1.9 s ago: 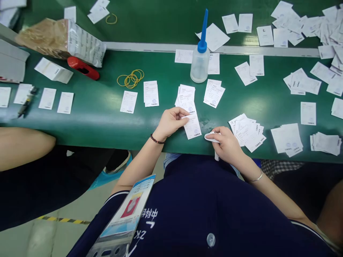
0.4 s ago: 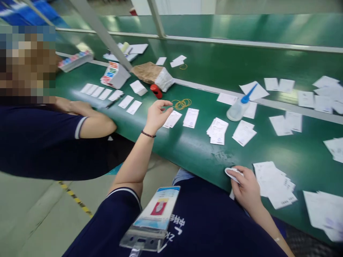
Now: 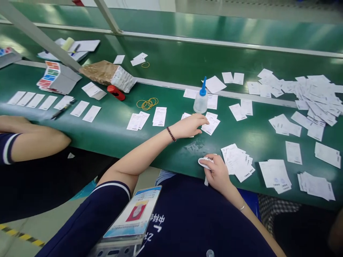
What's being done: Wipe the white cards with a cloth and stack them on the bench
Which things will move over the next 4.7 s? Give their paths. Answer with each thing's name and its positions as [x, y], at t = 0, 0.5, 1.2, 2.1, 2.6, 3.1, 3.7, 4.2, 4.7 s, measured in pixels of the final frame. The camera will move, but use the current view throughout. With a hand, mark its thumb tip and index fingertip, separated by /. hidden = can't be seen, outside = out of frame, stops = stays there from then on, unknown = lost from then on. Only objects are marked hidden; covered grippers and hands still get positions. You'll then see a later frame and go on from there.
white cloth: [205, 164] [205, 164] [205, 156] [213, 158] [205, 154] [213, 162] [205, 168] [205, 165] [204, 169]
white printed card: [211, 126] [212, 127] [199, 151] stops
left hand: [200, 131]/[209, 126] [205, 132]/[219, 119] [195, 145]/[203, 142] stops
right hand: [208, 165]/[200, 162] [209, 165]/[200, 163] [208, 154]/[201, 152] [210, 155]/[206, 151] [206, 154]/[199, 155] [205, 159]/[205, 158] [202, 163]/[200, 164] [203, 160]/[200, 161] [202, 165]/[201, 167]

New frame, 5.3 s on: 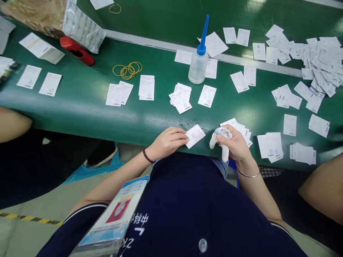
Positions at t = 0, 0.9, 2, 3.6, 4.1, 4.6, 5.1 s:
white cloth: [221, 138] [204, 130] [205, 131] [226, 110] [291, 115] [264, 103] [249, 103]
squeeze bottle with blue nozzle: [198, 66] [198, 66] [198, 66] [198, 66] [198, 66] [203, 61] [199, 85]
left hand: [184, 141]/[187, 145] [184, 146]/[188, 147] [184, 147]/[189, 148] [223, 96]/[213, 96] [213, 76]/[192, 44] [212, 74]/[204, 55] [194, 91]/[201, 73]
right hand: [216, 136]/[220, 133] [205, 129]/[203, 130] [210, 133]/[205, 131] [230, 115]/[240, 117] [326, 85]/[301, 96] [278, 94]/[276, 89] [261, 94]/[253, 83]

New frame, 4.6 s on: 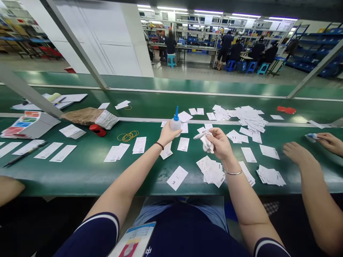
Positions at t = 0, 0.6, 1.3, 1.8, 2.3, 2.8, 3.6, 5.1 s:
white cloth: [206, 140] [201, 142] [199, 148] [197, 149] [196, 142] [196, 169] hidden hidden
squeeze bottle with blue nozzle: [175, 125] [173, 137] [174, 134] [174, 132] [173, 130] [168, 126] stops
left hand: [181, 130]/[175, 122] [170, 141]/[173, 131] [166, 132]/[175, 128] [167, 132]/[177, 129] [172, 137]/[173, 126] [172, 133]/[164, 121] [172, 197]/[177, 189] [172, 195]/[175, 188]
right hand: [207, 135]/[210, 132] [202, 136]/[201, 132] [199, 142]/[199, 139] [196, 142]/[198, 140] [197, 135]/[198, 133] [192, 164]/[195, 160] [185, 174]/[181, 175] [183, 172]/[180, 174]

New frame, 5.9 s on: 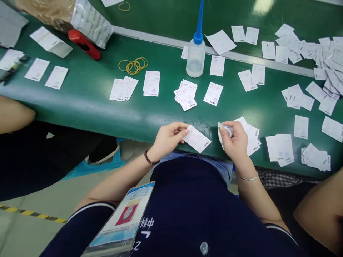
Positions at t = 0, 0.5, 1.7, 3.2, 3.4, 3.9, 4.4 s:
white cloth: [225, 131] hidden hidden hidden [201, 150] stops
white printed card: [197, 138] [195, 134] [194, 133] [241, 129] [238, 129] stops
left hand: [189, 131]/[191, 129] [191, 123]/[195, 124] [192, 122]/[195, 123] [243, 123]/[243, 120] [228, 125]/[231, 121] [174, 95]/[173, 86] [178, 93]/[178, 87]
right hand: [222, 128]/[221, 126] [202, 130]/[198, 131] [199, 134]/[194, 136] [204, 151]/[199, 151] stops

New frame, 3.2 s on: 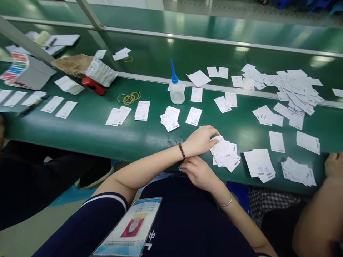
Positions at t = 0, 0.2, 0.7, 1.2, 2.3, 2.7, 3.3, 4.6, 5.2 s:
white cloth: hidden [181, 168] [179, 168] [179, 168] [195, 156] [191, 155] stops
white printed card: [170, 123] [170, 123] [170, 123] [170, 122] [174, 157] [174, 157] [106, 130] [109, 118] [109, 118]
white printed card: hidden hidden hidden hidden [170, 117] [170, 117] [170, 117] [169, 117] [132, 103]
left hand: [217, 140]/[219, 137] [204, 143]/[207, 139] [159, 119]/[159, 112] [162, 118]/[163, 113] [163, 157]/[165, 161] [161, 158]/[165, 159] [97, 121]/[96, 118] [170, 130]/[178, 106] [108, 101]/[147, 99]
right hand: [183, 169]/[179, 169] [184, 169]/[179, 170] [183, 168]/[178, 170] [183, 168]/[178, 169] [192, 152]/[191, 151] [188, 151]/[187, 149] [190, 154]/[190, 151] [189, 153]/[187, 151] [189, 154]/[187, 152]

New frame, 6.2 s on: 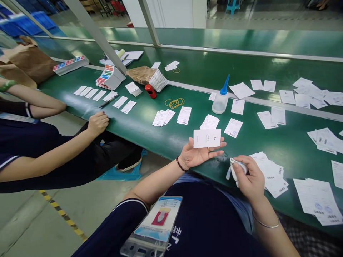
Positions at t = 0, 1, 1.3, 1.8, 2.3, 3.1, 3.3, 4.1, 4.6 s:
white printed card: [207, 138] [212, 151] [211, 153] [166, 115] [160, 117] [160, 117] [160, 117] hidden hidden
white printed card: [210, 124] [210, 124] [210, 124] [210, 124] [210, 124] [192, 110] [188, 116] [162, 105] [161, 118]
left hand: [191, 136]/[217, 132] [215, 166]/[216, 135] [211, 163]/[217, 141] [173, 126]/[168, 104] [189, 134]/[193, 110] [186, 114]/[200, 105] [172, 117]/[199, 112] [169, 117]/[157, 95] [194, 137]/[198, 110]
right hand: [234, 163]/[232, 160] [233, 160]/[231, 158] [232, 162]/[230, 159] [231, 165]/[228, 162] [229, 165]/[227, 162] stops

